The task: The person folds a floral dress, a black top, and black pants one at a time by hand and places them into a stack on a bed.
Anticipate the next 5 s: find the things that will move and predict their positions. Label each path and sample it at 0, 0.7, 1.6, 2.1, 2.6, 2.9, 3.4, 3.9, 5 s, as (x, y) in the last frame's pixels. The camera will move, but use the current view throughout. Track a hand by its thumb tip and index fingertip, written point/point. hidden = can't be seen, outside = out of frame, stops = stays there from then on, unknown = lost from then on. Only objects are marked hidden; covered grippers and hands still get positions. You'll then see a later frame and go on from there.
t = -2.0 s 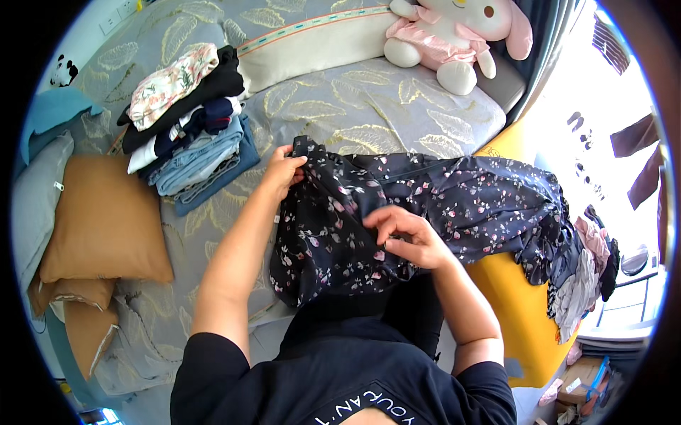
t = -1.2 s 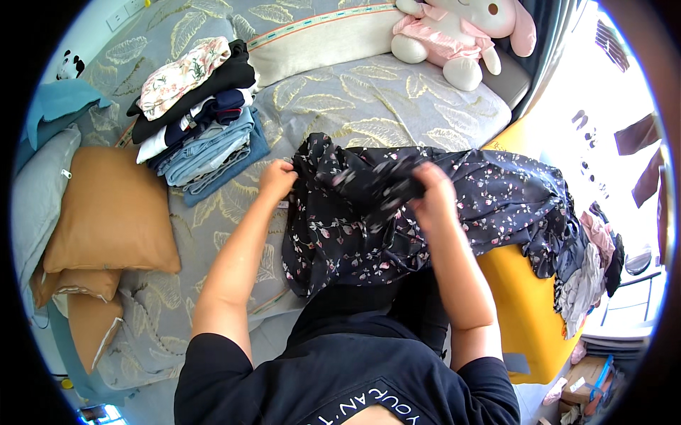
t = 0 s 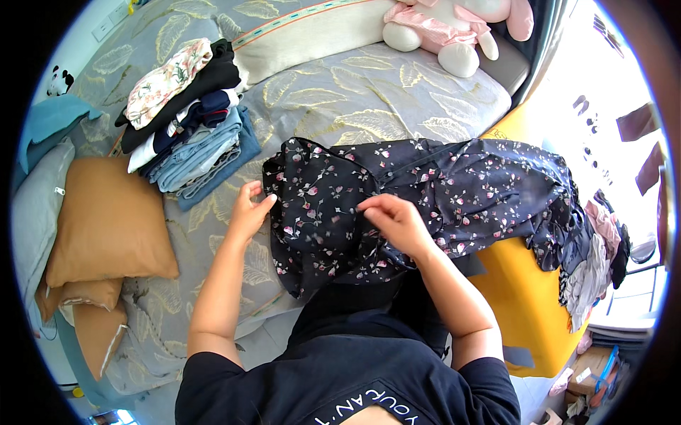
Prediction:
dark floral dress: (420, 191) (439, 192) (398, 202) (450, 208) (481, 210) (503, 212) (472, 232) (462, 213) (461, 221)
left hand: (273, 197)/(259, 182) (275, 201)/(289, 183) (227, 194)/(219, 180) (371, 169)/(366, 138) (498, 160)/(493, 155) (523, 192)/(522, 166) (509, 211)/(509, 204) (414, 147)/(430, 149) (535, 183)/(535, 174)
right hand: (365, 211)/(360, 208) (410, 235)/(411, 222) (399, 166)/(397, 151) (512, 209)/(516, 207) (580, 234)/(580, 239) (562, 235)/(568, 241) (536, 230)/(546, 223) (524, 216)/(537, 205) (557, 219)/(557, 217)

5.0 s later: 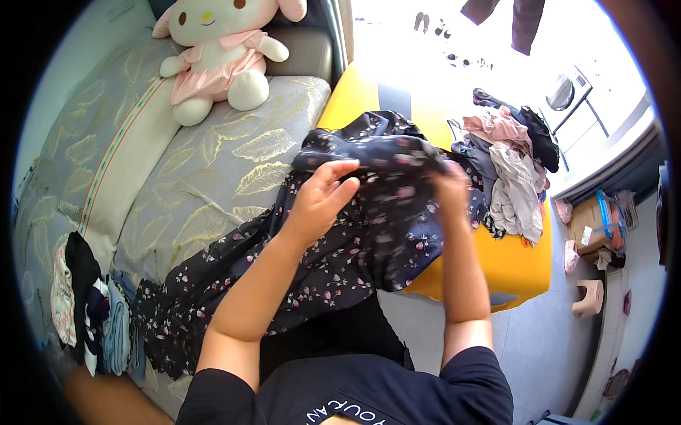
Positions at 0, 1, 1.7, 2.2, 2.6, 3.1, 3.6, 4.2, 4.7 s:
dark floral dress: (325, 255) (257, 275) (266, 275) (298, 253) (305, 252) (304, 261) (305, 249) (308, 243) (317, 243)
left hand: (352, 184)/(353, 169) (158, 333)/(157, 336) (174, 338)/(172, 326) (179, 314)/(173, 307) (208, 302)/(199, 288) (217, 312)/(207, 289) (169, 300)/(183, 274) (160, 308)/(148, 300) (277, 265)/(255, 235)
right hand: (428, 174)/(429, 171) (193, 347)/(182, 333) (182, 305)/(184, 300) (232, 282)/(222, 276) (235, 276)/(224, 271) (211, 321)/(218, 275) (170, 251)/(169, 232) (199, 298)/(199, 281) (417, 187)/(426, 157)

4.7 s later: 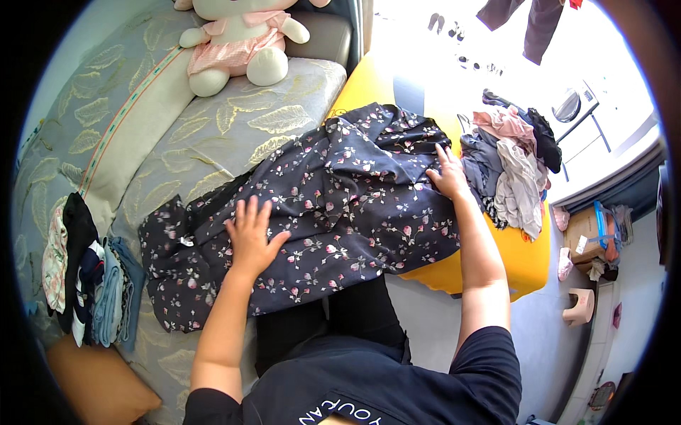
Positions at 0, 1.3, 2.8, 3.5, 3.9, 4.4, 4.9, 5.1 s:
dark floral dress: (325, 218) (330, 225) (340, 243) (326, 238) (329, 224) (335, 216) (320, 214) (318, 206)
left hand: (284, 236)/(264, 204) (326, 328)/(323, 322) (319, 298)/(310, 307) (270, 297)/(265, 291) (230, 253)/(225, 261) (251, 219)/(239, 210) (257, 181)/(249, 176) (245, 163)/(239, 157)
right hand: (424, 173)/(435, 146) (536, 231)/(535, 230) (552, 237)/(550, 237) (483, 233)/(490, 233) (526, 198)/(520, 204) (450, 162)/(456, 160) (398, 120)/(404, 128) (410, 109)/(417, 125)

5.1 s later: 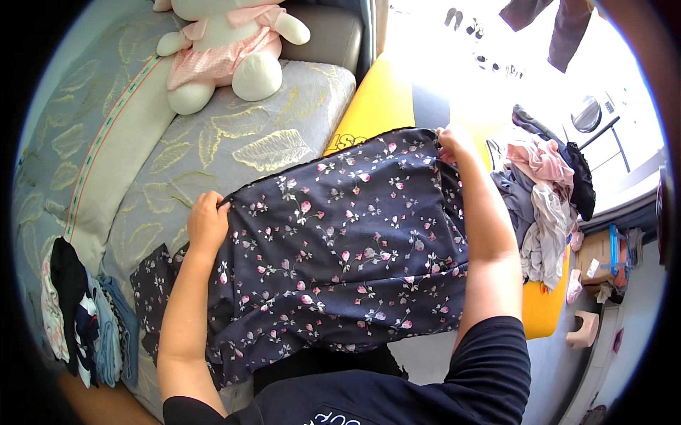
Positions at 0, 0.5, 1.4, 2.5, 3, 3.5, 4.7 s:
dark floral dress: (319, 255) (335, 252) (359, 244) (306, 281) (309, 294) (320, 276) (337, 268)
left hand: (232, 205)/(225, 198) (354, 165)/(339, 147) (347, 105)/(338, 99) (221, 258)/(209, 234) (226, 306)/(219, 299) (273, 257)/(272, 240) (268, 304)/(276, 300)
right hand: (432, 131)/(440, 150) (430, 124)/(429, 126) (484, 91)/(486, 79) (368, 282)/(366, 271) (427, 252)/(429, 235) (442, 205)/(437, 182) (503, 234)/(502, 233)

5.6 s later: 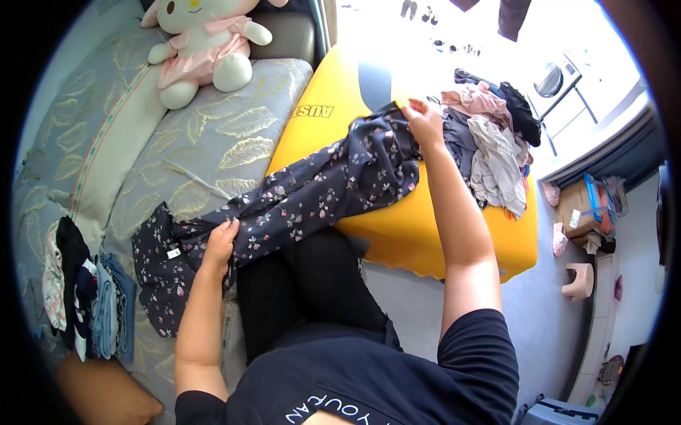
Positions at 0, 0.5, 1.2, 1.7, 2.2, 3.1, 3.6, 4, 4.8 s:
dark floral dress: (293, 204) (296, 203) (318, 228) (315, 233) (318, 234) (315, 236) (307, 240) (304, 231) (292, 230)
left hand: (238, 220)/(249, 226) (241, 222)/(251, 227) (302, 302)/(299, 270) (309, 299)/(317, 274) (314, 306)/(318, 284) (278, 290)/(277, 279) (278, 295)/(284, 287) (247, 244)/(247, 244) (232, 262)/(219, 245)
right hand: (406, 110)/(409, 106) (397, 157)/(402, 156) (488, 234)/(489, 226) (458, 212)/(471, 197) (537, 238)/(535, 234) (461, 192)/(467, 180) (458, 239)/(448, 229) (438, 141)/(436, 138) (402, 152)/(414, 148)

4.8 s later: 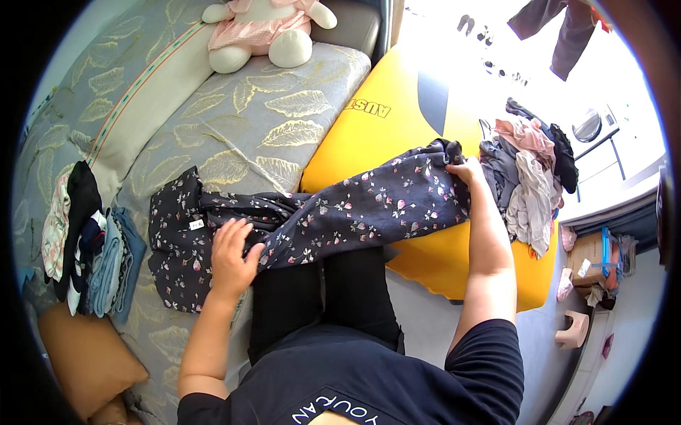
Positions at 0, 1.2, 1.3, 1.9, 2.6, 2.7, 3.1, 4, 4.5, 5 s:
dark floral dress: (319, 221) (355, 180) (362, 183) (347, 187) (333, 199) (331, 201) (325, 204) (275, 208) (258, 227) (225, 238)
left hand: (259, 246)/(249, 226) (363, 233)/(365, 194) (358, 229)/(359, 196) (387, 236)/(390, 206) (386, 237)/(386, 207) (382, 238)/(382, 210) (390, 239)/(392, 205) (306, 201)/(309, 191) (210, 242)/(181, 222) (183, 254)/(174, 245)
right hand: (445, 167)/(456, 165) (540, 117)/(545, 123) (539, 121)/(546, 125) (503, 144)/(508, 143) (409, 213)/(414, 193) (419, 206)/(420, 193) (448, 190)/(449, 182) (367, 202)/(383, 194) (339, 192)/(347, 175) (260, 227)/(273, 203)

